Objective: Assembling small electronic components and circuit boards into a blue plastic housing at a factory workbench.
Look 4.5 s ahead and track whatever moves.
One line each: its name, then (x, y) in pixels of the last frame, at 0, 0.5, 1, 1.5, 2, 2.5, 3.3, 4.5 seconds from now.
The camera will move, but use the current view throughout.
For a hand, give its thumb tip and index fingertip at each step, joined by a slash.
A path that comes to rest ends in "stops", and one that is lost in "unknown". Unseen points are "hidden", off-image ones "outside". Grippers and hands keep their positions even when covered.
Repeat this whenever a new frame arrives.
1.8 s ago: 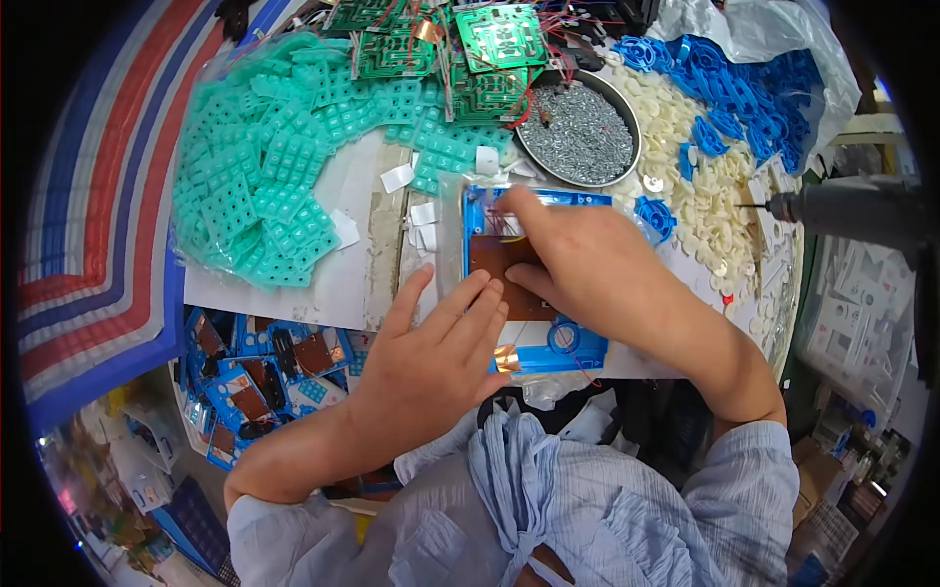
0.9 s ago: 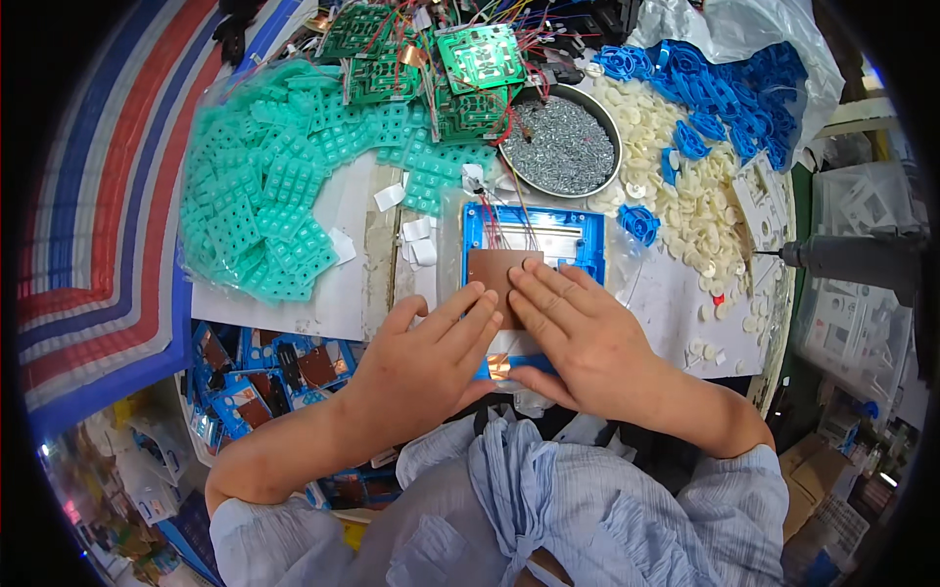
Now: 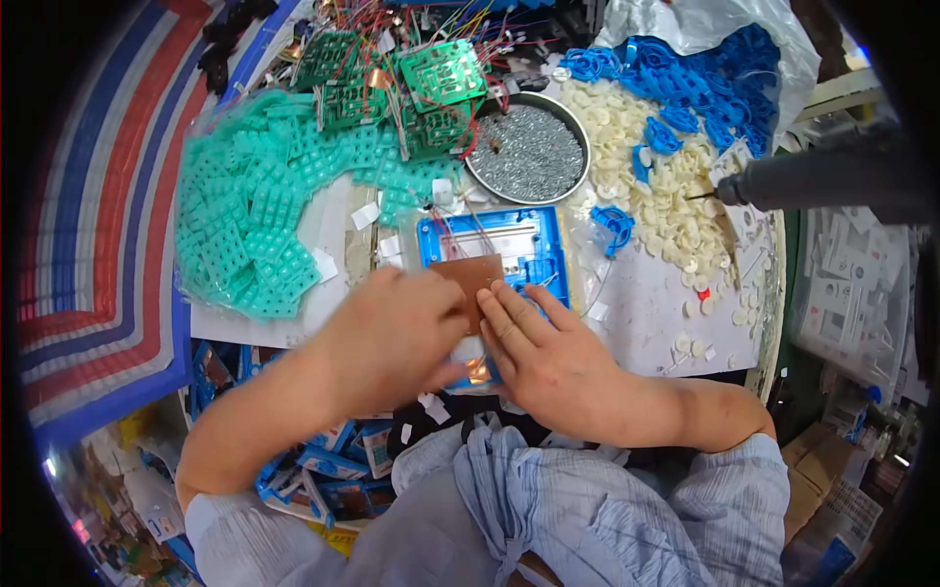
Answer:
dark gray electric screwdriver: (822, 176) (822, 176) (825, 212) (791, 169) (750, 368) (746, 378) (676, 304) (742, 362)
left hand: (462, 358)/(471, 320) (557, 167)/(545, 162) (548, 159)/(545, 156) (570, 176)/(560, 172) (503, 361)/(497, 349) (486, 363)/(464, 365) (461, 353)/(449, 358) (509, 346)/(509, 329)
right hand: (513, 372)/(498, 323) (508, 386)/(496, 334) (812, 201)/(794, 133) (732, 173)/(714, 105) (683, 477)/(702, 362) (621, 443)/(639, 332) (513, 309)/(551, 255) (634, 443)/(625, 343)

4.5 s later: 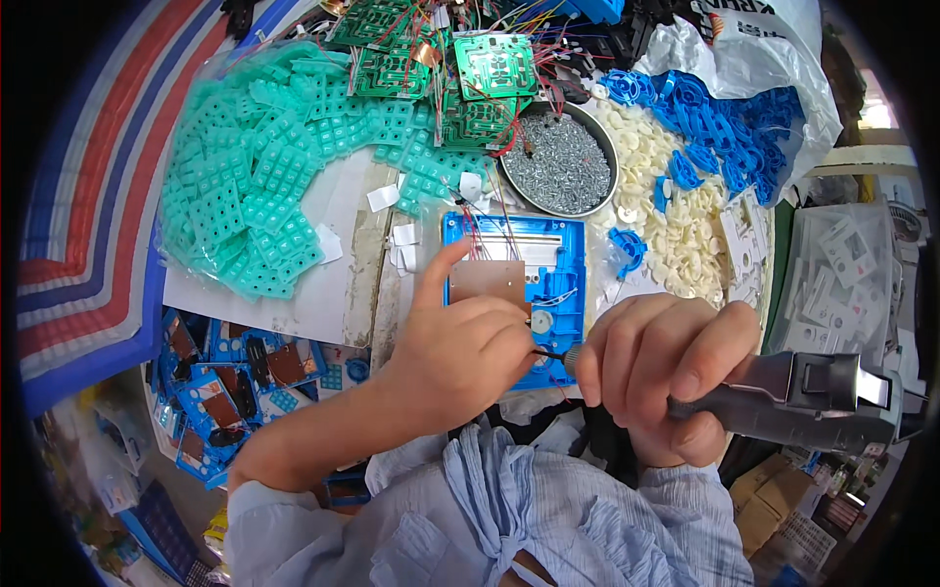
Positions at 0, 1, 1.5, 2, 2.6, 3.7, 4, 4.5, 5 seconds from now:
dark gray electric screwdriver: (764, 396) (685, 401) (727, 402) (720, 406) (660, 299) (832, 310) stops
copper foil tab on wire: (484, 378) (484, 378) (484, 378) (484, 378) (484, 378) (483, 377) (478, 373) (496, 346) (507, 339)
left hand: (520, 357)/(525, 340) (578, 171)/(566, 160) (473, 352)/(473, 343) (477, 353)/(462, 337) (476, 375)/(465, 340) (458, 393)/(462, 380) (449, 386)/(448, 375) (483, 359)/(480, 344) (482, 358)/(477, 347)
right hand: (691, 463)/(695, 377) (503, 404)/(531, 374) (583, 479)/(567, 421) (551, 467)/(547, 412) (430, 314)/(480, 279) (518, 382)/(518, 370) (490, 372)/(507, 363) (509, 349)/(517, 348) (512, 350)/(525, 348)

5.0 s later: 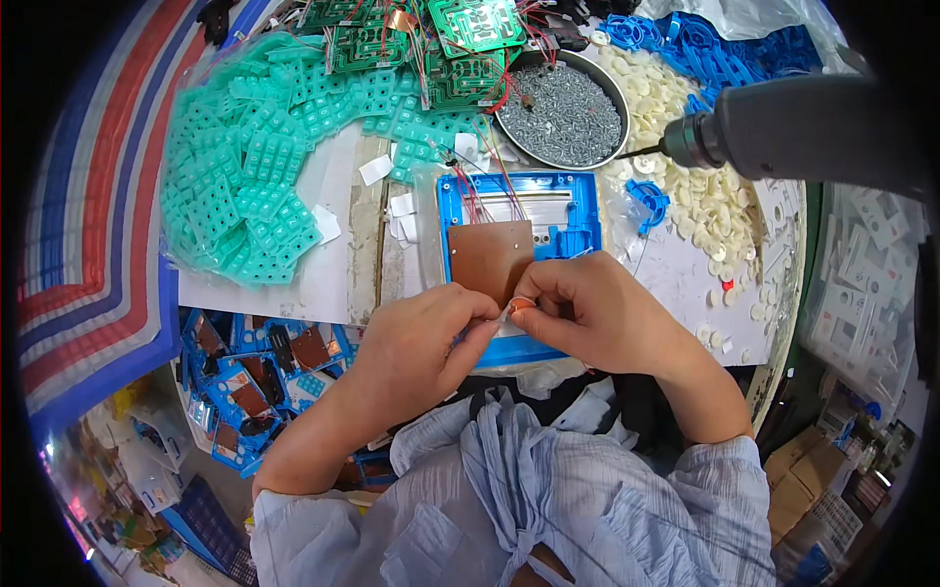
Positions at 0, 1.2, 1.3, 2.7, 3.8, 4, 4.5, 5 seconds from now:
copper foil tab on wire: (519, 307) (519, 311) (519, 311) (520, 323) (520, 326) (514, 323) (518, 305) (510, 308)
right hand: (525, 318)/(540, 316) (523, 322)/(537, 321) (522, 322)/(536, 321) (543, 327)/(539, 319) (534, 338)/(533, 326) (524, 329)/(523, 315) (539, 305)/(539, 308) (537, 329)/(526, 300)

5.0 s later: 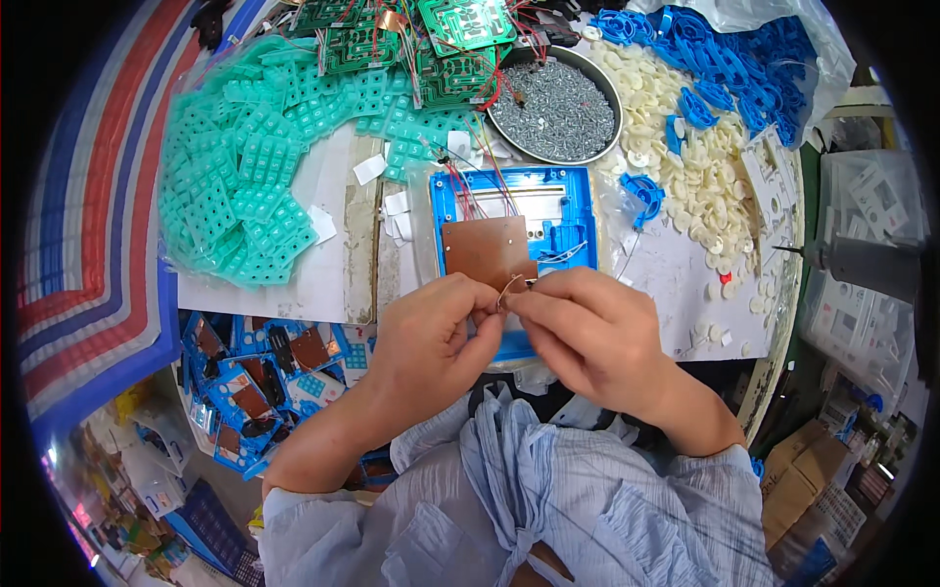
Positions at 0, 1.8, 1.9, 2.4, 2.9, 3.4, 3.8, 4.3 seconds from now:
copper foil tab on wire: (502, 304) (515, 314) (513, 314) (507, 313) (501, 321) (495, 330) (488, 318) (491, 321)
left hand: (490, 323)/(493, 311) (492, 326)/(493, 318) (493, 328)/(491, 320) (486, 321)/(485, 313) (498, 310)/(491, 343) (484, 331)/(464, 336) (480, 327)/(461, 342) (476, 337)/(454, 353)
right hand: (529, 324)/(517, 295) (536, 327)/(541, 311) (533, 331)/(538, 312) (521, 329)/(525, 315) (523, 345)/(521, 336) (531, 345)/(517, 324) (518, 369)/(507, 328) (520, 376)/(502, 324)

